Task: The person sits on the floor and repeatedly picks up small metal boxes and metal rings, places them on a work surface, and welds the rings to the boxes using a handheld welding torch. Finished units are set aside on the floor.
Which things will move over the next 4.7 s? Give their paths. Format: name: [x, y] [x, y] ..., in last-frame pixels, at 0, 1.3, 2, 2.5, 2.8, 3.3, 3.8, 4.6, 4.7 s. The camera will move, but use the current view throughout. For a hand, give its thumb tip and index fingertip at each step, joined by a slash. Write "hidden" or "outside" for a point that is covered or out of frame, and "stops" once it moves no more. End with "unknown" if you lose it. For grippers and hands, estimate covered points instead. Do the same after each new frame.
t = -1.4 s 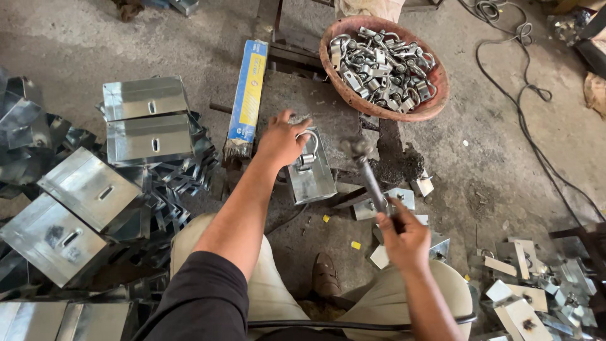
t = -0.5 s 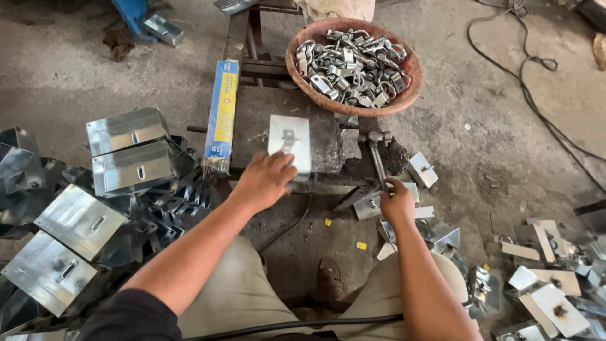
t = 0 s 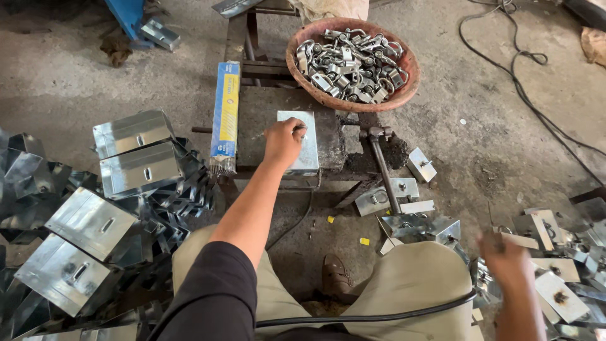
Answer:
welding electrode holder with rod: hidden [403, 189] [378, 199] [374, 201] [375, 200] [374, 200] stops
slotted metal box: [298, 142] [291, 132] stops
left hand: [301, 131]/[301, 128] [287, 121]/[287, 119] [284, 121]/[286, 119] [284, 121]/[286, 119] [283, 121]/[286, 119] [283, 120]/[286, 119] [284, 120]/[286, 120] [279, 125]/[284, 117] [278, 126]/[284, 117]
right hand: [478, 238]/[492, 235] [381, 195]/[399, 185] [354, 206]/[377, 190] [350, 209]/[374, 191] [350, 209]/[375, 191] [349, 209]/[374, 192] [348, 211]/[374, 192] [344, 211]/[365, 197] [344, 212]/[366, 198]

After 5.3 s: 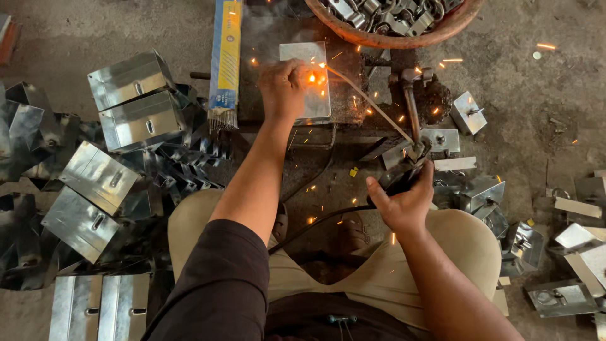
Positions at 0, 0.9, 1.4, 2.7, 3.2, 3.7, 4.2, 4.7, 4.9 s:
welding electrode holder with rod: [407, 172] [437, 158] [438, 172] [434, 168] [421, 170] [425, 166] [429, 171] [416, 166] [425, 166]
slotted metal box: [306, 81] [303, 82] [292, 72] [318, 102] [323, 96] [323, 88] [320, 91] [308, 96] [307, 92]
metal ring with tab: hidden [306, 75] hidden [319, 100] hidden hidden hidden hidden hidden
left hand: [297, 69]/[299, 67] [299, 94]/[268, 76] [297, 97]/[265, 83] [276, 129]/[278, 74] [279, 126]/[280, 74] [281, 121]/[283, 76] [283, 122]/[278, 77] [270, 126]/[271, 73] [269, 123]/[269, 73]
right hand: [371, 179]/[405, 158] [422, 154]/[441, 146] [439, 157]/[456, 148] [412, 176]/[440, 150] [397, 178]/[430, 147] [401, 177]/[431, 155] [404, 170]/[428, 149] [392, 173]/[412, 155] [401, 166]/[435, 143]

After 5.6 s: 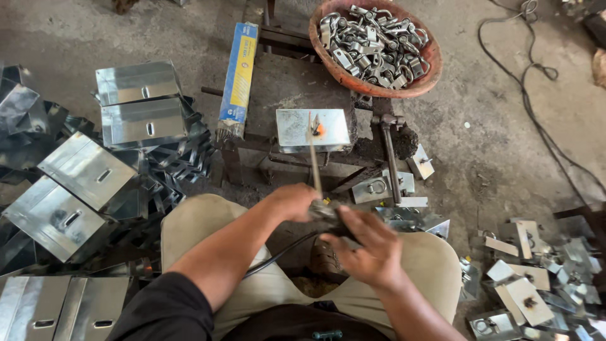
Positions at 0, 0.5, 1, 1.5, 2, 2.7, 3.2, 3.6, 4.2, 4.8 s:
welding electrode holder with rod: [339, 223] [293, 209] [286, 208] [287, 206] [294, 203] [508, 253] [450, 296] [436, 271] [436, 271] hidden
slotted metal box: [313, 129] [313, 129] [313, 129] [313, 129] [313, 129] [318, 129] [319, 122] [392, 163] [460, 306] hidden
metal ring with tab: [315, 126] hidden hidden hidden hidden [313, 123] [390, 126] [528, 209] hidden hidden
left hand: [314, 216]/[318, 203] [319, 214]/[317, 206] [322, 212]/[319, 208] [323, 212]/[320, 209] [327, 213]/[327, 202] [302, 151]/[296, 106] [315, 149]/[321, 102] [417, 200]/[454, 154] [422, 229]/[431, 192] [138, 178]/[115, 154]
right hand: [327, 235]/[344, 206] [305, 226]/[312, 197] [306, 225]/[309, 195] [307, 220]/[312, 190] [309, 217]/[316, 187] [542, 251]/[510, 242] [433, 286]/[421, 287] [425, 304]/[420, 312] outside [499, 195]/[509, 199]

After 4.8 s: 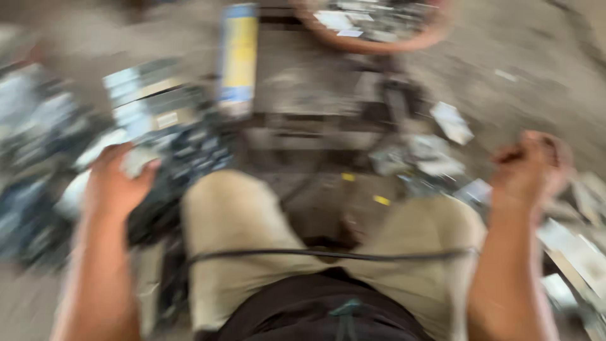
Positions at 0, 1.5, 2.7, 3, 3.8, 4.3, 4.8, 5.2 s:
ball-peen hammer: [398, 109] [398, 109] [398, 109] [398, 109] [398, 109] [407, 123] [455, 68] [513, 166]
slotted metal box: [87, 194] [304, 123] [309, 133] [310, 135] [310, 135] [314, 141] [320, 141] [325, 141]
metal ring with tab: hidden hidden hidden [367, 19] [346, 137] [312, 124] [316, 123] [323, 121]
left hand: [154, 165]/[133, 147] [306, 129]/[308, 111] [386, 11]/outside [377, 26]/[353, 16] [350, 114]/[350, 116] [319, 104]/[316, 102] [315, 101]/[318, 94] [323, 98]/[326, 91]
right hand: [530, 142]/[543, 145] [362, 135]/[361, 135] [344, 149]/[345, 144] [350, 145]/[349, 141] [350, 158]/[348, 143] [405, 147]/[418, 135] [445, 126]/[438, 129] [447, 174]/[436, 162]

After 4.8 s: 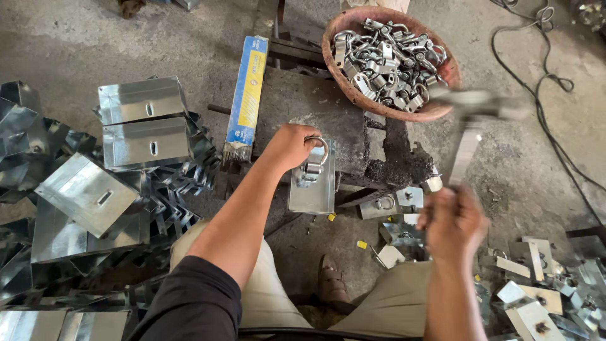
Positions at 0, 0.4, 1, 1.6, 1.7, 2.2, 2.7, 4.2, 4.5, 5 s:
ball-peen hammer: [466, 147] [522, 263] [394, 235] [413, 172] [412, 175] [405, 170] stops
slotted metal box: [312, 179] [317, 180] [319, 174] [333, 156] [337, 130] [314, 133] [311, 134] [305, 129] stops
metal ring with tab: [313, 163] [320, 163] [316, 163] [332, 150] [331, 111] [316, 126] [315, 126] [305, 120] [306, 119] hidden
left hand: [316, 141]/[319, 134] [324, 140]/[327, 133] [313, 141]/[312, 132] [327, 140]/[321, 136] [329, 143]/[324, 141] [318, 135]/[316, 121] [320, 126]/[317, 119] [303, 118]/[304, 116] [303, 116]/[304, 114] [300, 114]/[301, 111]
right hand: [448, 198]/[439, 197] [452, 250]/[440, 234] [373, 244]/[385, 235] [412, 203]/[421, 192] [410, 202]/[416, 190] [413, 203]/[425, 191] [516, 281]/[517, 279] [371, 207]/[389, 192] [370, 208]/[387, 194] [370, 208]/[388, 197]

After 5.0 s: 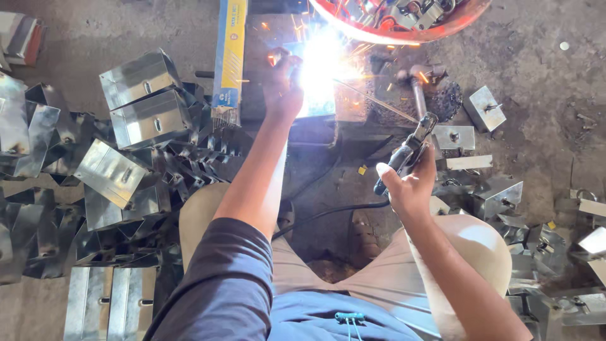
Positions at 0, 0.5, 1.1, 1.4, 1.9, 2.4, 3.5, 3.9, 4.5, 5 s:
ball-peen hammer: [419, 98] [419, 98] [419, 98] [419, 98] [419, 98] [419, 98] [419, 98] [419, 98] [404, 123] [320, 105]
welding electrode holder with rod: [407, 153] [406, 153] [412, 153] [408, 152] [427, 159] [435, 168] [520, 249] [508, 287] hidden hidden
slotted metal box: [311, 81] [309, 81] [308, 83] [307, 81] [302, 88] [285, 78] [288, 91] [282, 94] [282, 88] [284, 87]
metal ring with tab: hidden hidden hidden [307, 72] [302, 79] [289, 91] [309, 89] [302, 100] [303, 93] [306, 93]
left hand: [299, 68]/[300, 64] [299, 66]/[299, 66] [298, 68]/[300, 65] [297, 69]/[295, 61] [328, 119]/[278, 98] [253, 107]/[280, 97] [285, 106]/[268, 23] [263, 110]/[276, 41] [265, 104]/[276, 35] [266, 105]/[277, 27]
right hand: [382, 165]/[404, 150] [379, 165]/[400, 151] [381, 162]/[409, 144] [380, 163]/[407, 143] [420, 148]/[435, 136] [435, 153]/[446, 140] [551, 238]/[524, 229] [537, 246]/[536, 245] [408, 155]/[422, 127] [347, 134]/[352, 102]

